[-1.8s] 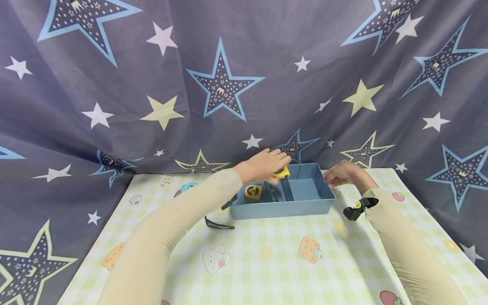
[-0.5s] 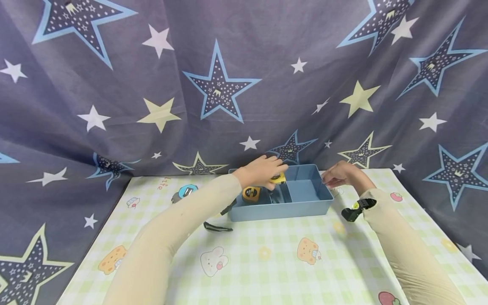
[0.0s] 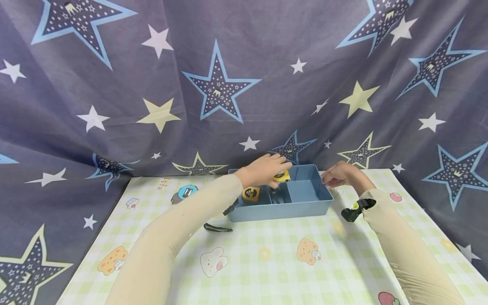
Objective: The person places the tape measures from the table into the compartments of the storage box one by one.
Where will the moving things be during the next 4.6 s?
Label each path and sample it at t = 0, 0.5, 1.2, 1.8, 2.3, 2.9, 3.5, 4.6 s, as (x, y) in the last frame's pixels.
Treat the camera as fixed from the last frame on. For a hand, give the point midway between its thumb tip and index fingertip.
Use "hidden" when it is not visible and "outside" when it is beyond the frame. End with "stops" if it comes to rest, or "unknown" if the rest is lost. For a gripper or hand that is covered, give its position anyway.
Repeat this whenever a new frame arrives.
yellow and black tape measure: (281, 176) (281, 180) (279, 182) (279, 183) (279, 182) (279, 184) (276, 189) (277, 191)

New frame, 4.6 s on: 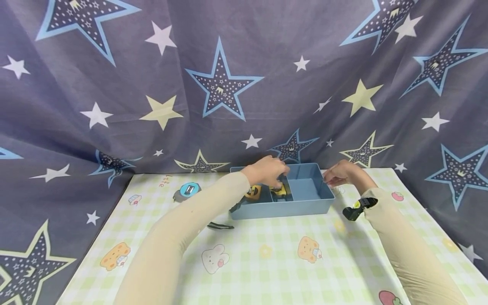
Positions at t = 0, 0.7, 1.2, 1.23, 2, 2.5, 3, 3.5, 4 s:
left hand: (277, 180) (276, 179) (262, 171) (260, 170) (214, 168) (195, 184) (191, 192) (189, 195) (187, 195)

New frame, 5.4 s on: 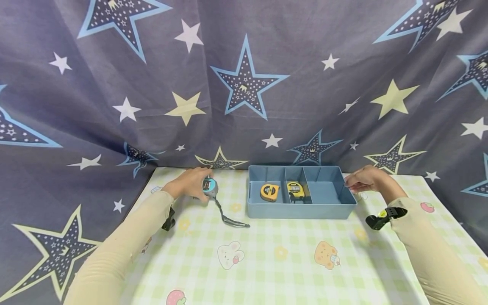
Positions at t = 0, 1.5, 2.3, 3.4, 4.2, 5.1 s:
blue and gray tape measure with strap: (209, 186) (209, 186) (215, 182) (229, 164) (262, 151) (291, 152)
left hand: (204, 189) (206, 186) (210, 183) (224, 163) (257, 151) (284, 154)

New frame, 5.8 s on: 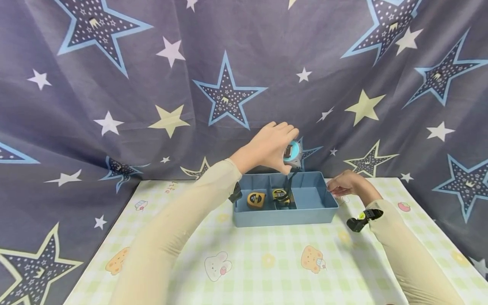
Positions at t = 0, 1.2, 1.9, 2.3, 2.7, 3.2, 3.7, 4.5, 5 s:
blue and gray tape measure with strap: (292, 152) (314, 162) (311, 174) (311, 179) (312, 181) (311, 182) (318, 175) (318, 178) (318, 180)
left hand: (287, 153) (308, 162) (305, 172) (307, 177) (307, 180) (307, 179) (313, 174) (312, 177) (311, 180)

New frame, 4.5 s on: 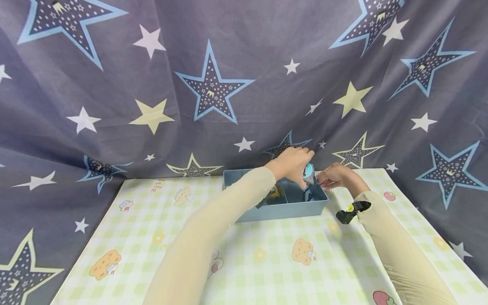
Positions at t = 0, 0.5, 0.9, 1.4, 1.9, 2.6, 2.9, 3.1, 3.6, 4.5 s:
blue and gray tape measure with strap: (307, 172) (308, 174) (309, 176) (308, 175) (310, 177) (306, 182) (305, 184) (304, 185) (304, 188) (303, 189)
left hand: (302, 171) (300, 174) (302, 175) (300, 174) (303, 176) (299, 183) (298, 184) (296, 186) (295, 188) (296, 184)

